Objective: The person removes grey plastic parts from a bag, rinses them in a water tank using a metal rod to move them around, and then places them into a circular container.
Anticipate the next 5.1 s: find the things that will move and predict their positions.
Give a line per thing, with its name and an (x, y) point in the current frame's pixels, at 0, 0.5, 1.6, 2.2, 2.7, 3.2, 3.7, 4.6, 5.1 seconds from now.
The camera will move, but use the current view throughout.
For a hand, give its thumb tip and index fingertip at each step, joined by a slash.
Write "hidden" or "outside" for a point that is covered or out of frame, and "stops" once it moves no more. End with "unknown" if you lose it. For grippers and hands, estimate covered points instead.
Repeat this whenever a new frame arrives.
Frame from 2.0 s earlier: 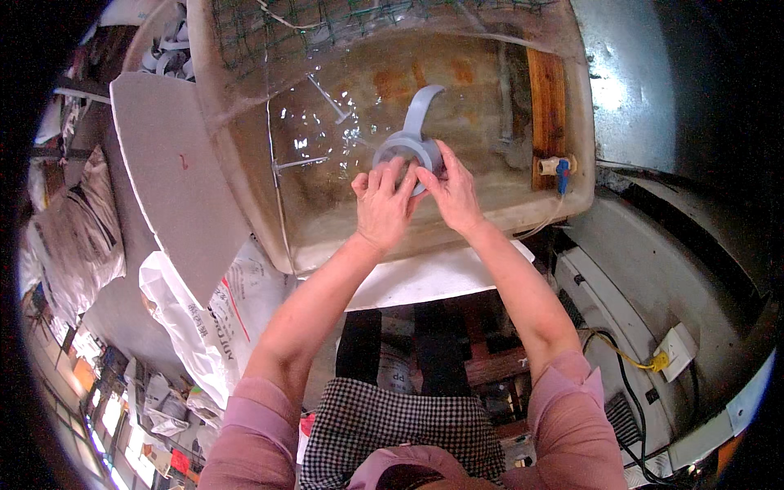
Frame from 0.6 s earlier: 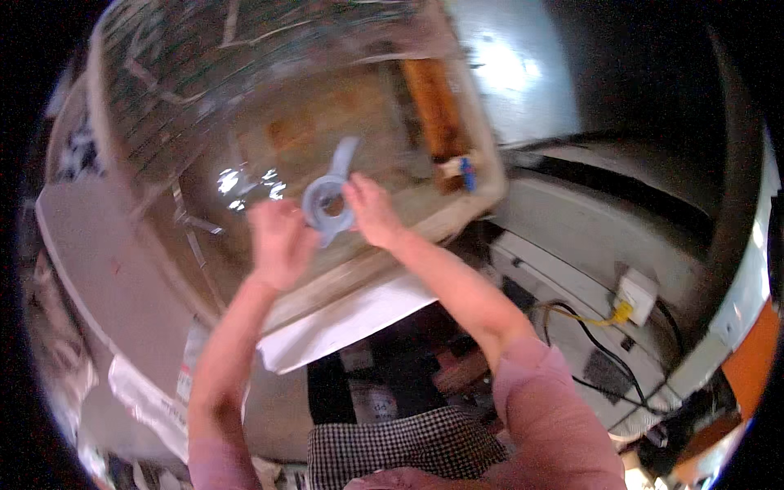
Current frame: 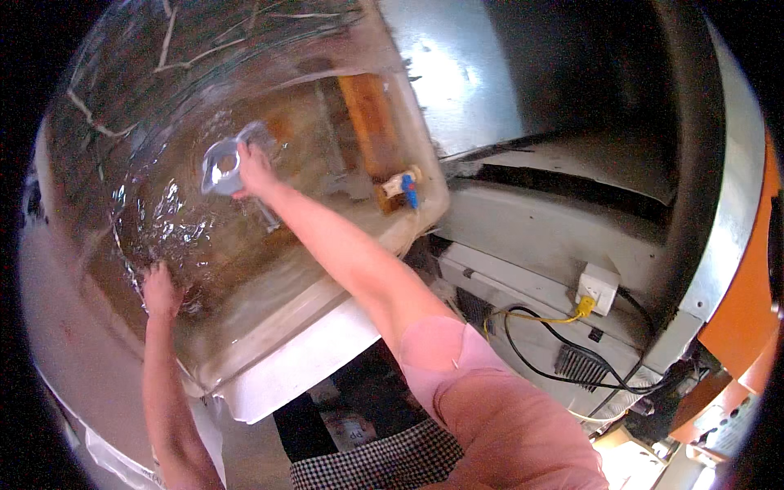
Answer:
long metal rod: (125, 251) (125, 251) (125, 251) (125, 251) (125, 251) (145, 271) (169, 397) (154, 333) (154, 262)
bunch of thin grey plastic sprues: (145, 270) (148, 255) (147, 307) (117, 379) (158, 320) (286, 279) (345, 356) (371, 400) (396, 363)
left hand: (177, 275)/(164, 257) (181, 272)/(176, 256) (189, 286)/(176, 267) (211, 331)/(198, 307) (237, 342)/(217, 308) (185, 339)/(179, 340) outside (209, 475)/(207, 472) (187, 400)/(182, 393)
right hand: (242, 141)/(242, 149) (212, 149)/(237, 113) (203, 252)/(206, 231) (176, 285)/(174, 293) (209, 268)/(218, 258) (297, 238)/(303, 228) (331, 310)/(336, 296) (343, 348)/(349, 333) (360, 319)/(366, 305)

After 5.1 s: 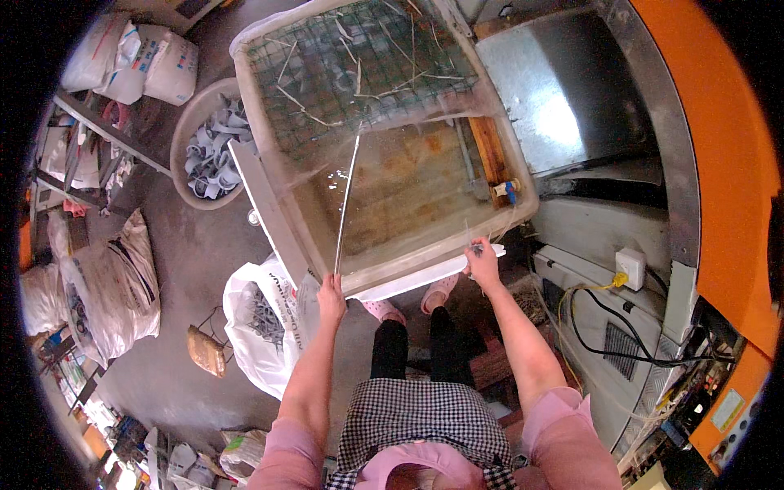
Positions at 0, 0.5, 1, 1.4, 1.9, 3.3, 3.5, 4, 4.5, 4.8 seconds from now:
long metal rod: (347, 200) (364, 221) (350, 205) (382, 222) (377, 187) (348, 219) (354, 201) (348, 225) (348, 196) (338, 237)
bunch of thin grey plastic sprues: (475, 247) (486, 261) (484, 256) (489, 252) (484, 250) (473, 247) (477, 247) (476, 261) (468, 241) (436, 240)
left hand: (338, 277)/(335, 275) (338, 329)/(333, 328) (335, 285)/(331, 286) (357, 306)/(352, 308) (377, 243)/(374, 245) (355, 303)/(351, 303) (362, 268)/(357, 270) (351, 322)/(347, 322) (352, 256)/(348, 258) (350, 316)/(344, 320)
right hand: (466, 250)/(471, 244) (479, 266)/(483, 260) (478, 261)/(481, 255) (483, 258)/(487, 252) (478, 255)/(480, 248) (469, 252)/(471, 244) (472, 250)/(475, 243) (473, 266)/(476, 258) (465, 248)/(464, 228) (434, 248)/(450, 213)

